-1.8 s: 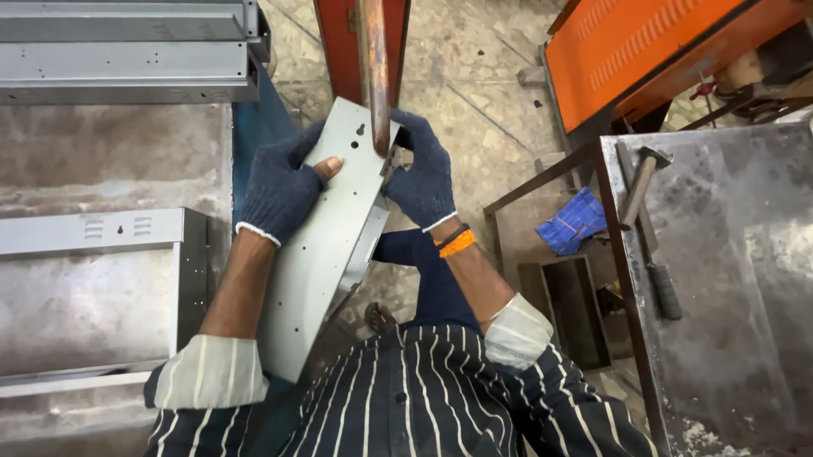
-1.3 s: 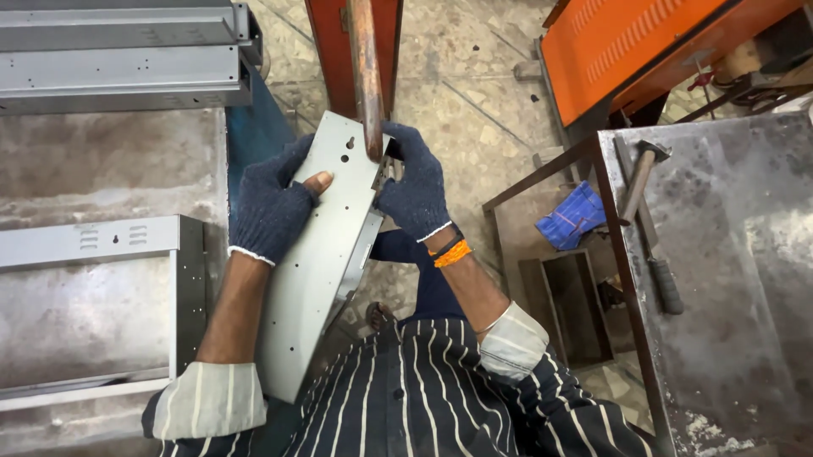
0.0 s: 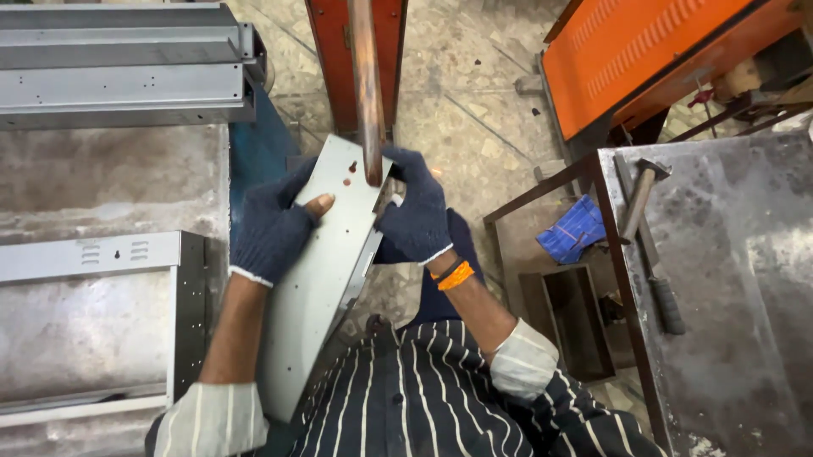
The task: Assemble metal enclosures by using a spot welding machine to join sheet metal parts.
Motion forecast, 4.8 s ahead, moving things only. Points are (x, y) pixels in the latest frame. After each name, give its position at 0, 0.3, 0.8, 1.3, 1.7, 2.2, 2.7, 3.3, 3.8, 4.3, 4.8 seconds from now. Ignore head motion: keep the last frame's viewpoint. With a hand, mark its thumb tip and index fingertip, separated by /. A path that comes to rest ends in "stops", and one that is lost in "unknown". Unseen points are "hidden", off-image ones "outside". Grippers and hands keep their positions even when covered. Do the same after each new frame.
grey sheet metal enclosure frame: (325, 279) (331, 263) (285, 251) (278, 254) (310, 273) (328, 280) (326, 311) (405, 312) (433, 261) (508, 266) (718, 325)
small flat metal strip: hidden hidden hidden hidden hidden (407, 226) (444, 192) (488, 245) (578, 201) (620, 165) (608, 145)
left hand: (329, 197)/(317, 158) (336, 179)/(327, 146) (322, 169)/(308, 160) (319, 168)/(306, 165) (310, 164)/(312, 201) (318, 190)/(310, 231) (361, 228)/(346, 204) (477, 244)/(467, 233) (580, 218)/(558, 228) (624, 181)/(618, 169) (620, 154)/(614, 156)
right hand: (362, 203)/(384, 150) (373, 191)/(392, 140) (352, 231)/(382, 167) (374, 234)/(384, 171) (409, 208)/(407, 176) (417, 218)/(413, 194) (464, 192)/(461, 185) (493, 239)/(487, 228) (532, 300)/(537, 277) (597, 331)/(619, 318) (810, 276)/outside

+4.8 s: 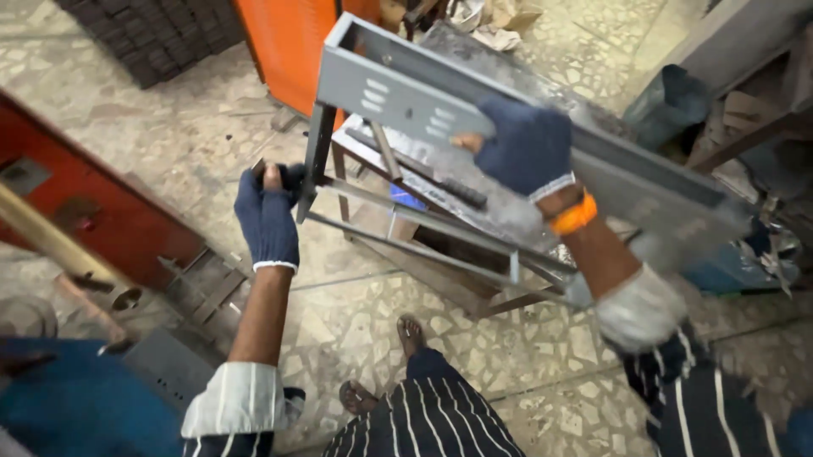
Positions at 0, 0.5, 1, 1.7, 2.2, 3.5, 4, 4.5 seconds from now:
grey sheet metal enclosure frame: (489, 190) (526, 76) (548, 44) (472, 69) stops
grey sheet metal enclosure frame: outside outside outside outside outside outside outside (320, 292)
small flat metal strip: (258, 168) (327, 156) (367, 166) (360, 165) (254, 328) hidden (311, 298) (304, 303)
left hand: (269, 168)/(278, 167) (338, 153)/(349, 167) (375, 164)/(387, 180) (371, 158)/(377, 171) (260, 313)/(266, 313) outside (300, 305)/(300, 308) (308, 284)/(302, 285)
right hand: (449, 140)/(477, 108) (466, 29)/(490, 8) (494, 3)/outside (435, 80)/(430, 53) (286, 303)/(270, 292) (204, 410)/(196, 391) (284, 271)/(266, 290) (289, 250)/(280, 253)

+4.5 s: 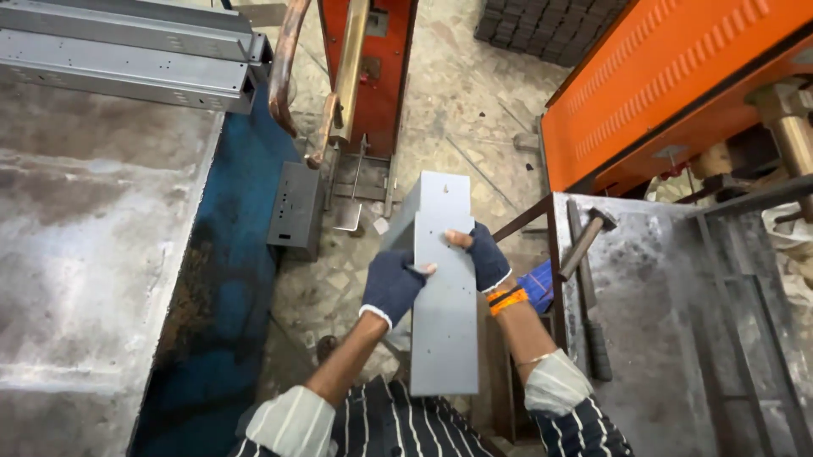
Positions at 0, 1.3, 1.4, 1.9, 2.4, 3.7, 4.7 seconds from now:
grey sheet metal enclosure frame: (438, 279) (290, 225) (260, 210) (266, 203) (286, 204) (289, 200) (293, 206)
small flat metal strip: (417, 270) (306, 247) (307, 243) (279, 169) (292, 174) hidden hidden
left hand: (435, 265)/(428, 260) (335, 235)/(332, 246) (333, 236)/(330, 242) (301, 185)/(283, 134) (314, 187)/(293, 140) (280, 143)/(288, 121) (297, 138)/(300, 127)
right hand: (449, 233)/(439, 226) (332, 172)/(359, 163) (294, 191)/(336, 124) (306, 214)/(314, 140) (305, 204)/(313, 138) (310, 209)/(316, 141) (306, 204)/(319, 135)

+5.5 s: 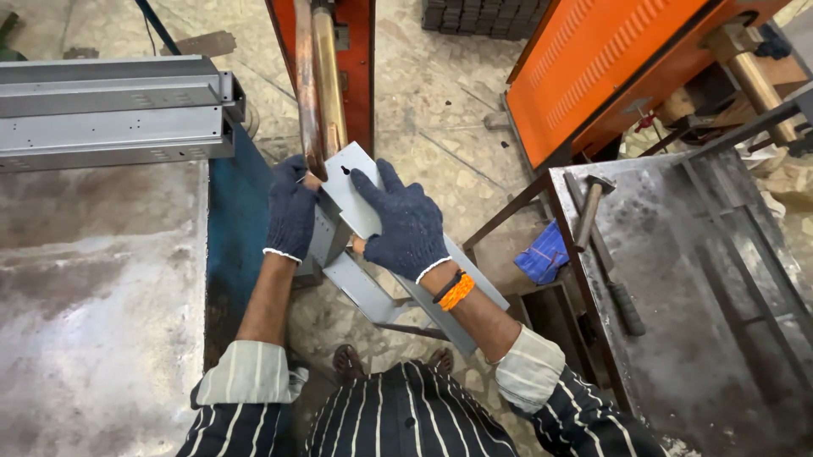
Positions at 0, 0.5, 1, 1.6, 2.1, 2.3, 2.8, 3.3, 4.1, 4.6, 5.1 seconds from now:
left hand: (315, 173)/(313, 164) (311, 177)/(320, 163) (316, 171)/(317, 153) (325, 170)/(324, 157) (319, 174)/(324, 157) (323, 175)/(327, 155) (313, 175)/(317, 158) stops
right hand: (359, 244)/(355, 175) (355, 245)/(353, 178) (349, 238)/(351, 162) (349, 234)/(351, 157) (347, 227)/(350, 158) (349, 227)/(348, 158) (350, 230)/(340, 160) (350, 236)/(338, 163) stops

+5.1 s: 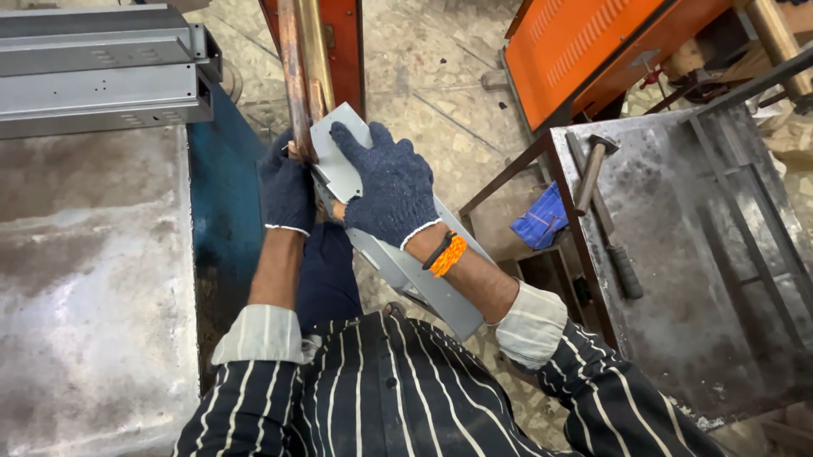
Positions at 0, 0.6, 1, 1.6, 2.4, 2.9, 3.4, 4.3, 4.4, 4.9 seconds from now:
grey sheet metal enclosure frame: (394, 226) (395, 228) (400, 232) (405, 232) (409, 230) (399, 216) (424, 206) (438, 192) (439, 196) (419, 224)
left hand: (295, 140)/(308, 128) (347, 192)/(305, 135) (338, 170)/(301, 141) (337, 168)/(306, 146) (341, 164)/(309, 142) (341, 158)/(304, 127) (363, 188)/(312, 155) (366, 187)/(312, 168) (367, 192)/(315, 172) (362, 191)/(316, 159)
right hand: (341, 210)/(336, 123) (341, 212)/(339, 128) (347, 217)/(335, 134) (345, 214)/(341, 131) (347, 213)/(344, 129) (339, 198)/(335, 113) (366, 206)/(340, 137) (380, 210)/(346, 143) (384, 213)/(347, 148) (374, 220)/(353, 148)

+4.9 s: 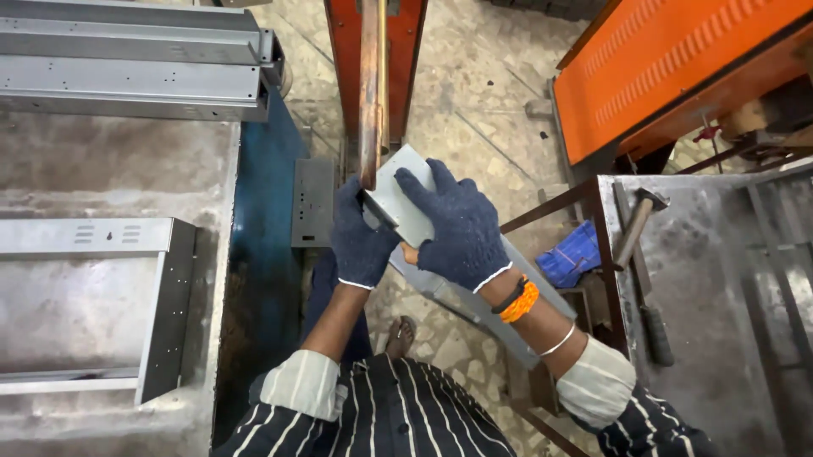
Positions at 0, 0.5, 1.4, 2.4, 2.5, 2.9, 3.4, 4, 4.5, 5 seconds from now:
grey sheet metal enclosure frame: (455, 260) (440, 274) (488, 350) (492, 300) (491, 297) (419, 287) (374, 271) (435, 300) (369, 281) (377, 304)
small flat metal strip: hidden hidden hidden hidden hidden hidden (495, 235) (461, 243) (389, 228) (294, 208)
left hand: (400, 216)/(359, 180) (388, 218)/(365, 172) (395, 299)/(398, 269) (358, 242)/(364, 246) (362, 241)/(366, 245) (381, 235)/(380, 237) (467, 262)/(469, 251) (439, 271)/(436, 255) (494, 279)/(499, 264) (274, 231)/(282, 239)
right hand: (411, 252)/(401, 178) (399, 256)/(415, 177) (440, 332)/(447, 273) (589, 332)/(609, 242) (592, 318)/(615, 232) (601, 268)/(650, 213) (450, 281)/(451, 270) (467, 302)/(479, 285) (453, 264)/(452, 260) (461, 284)/(473, 285)

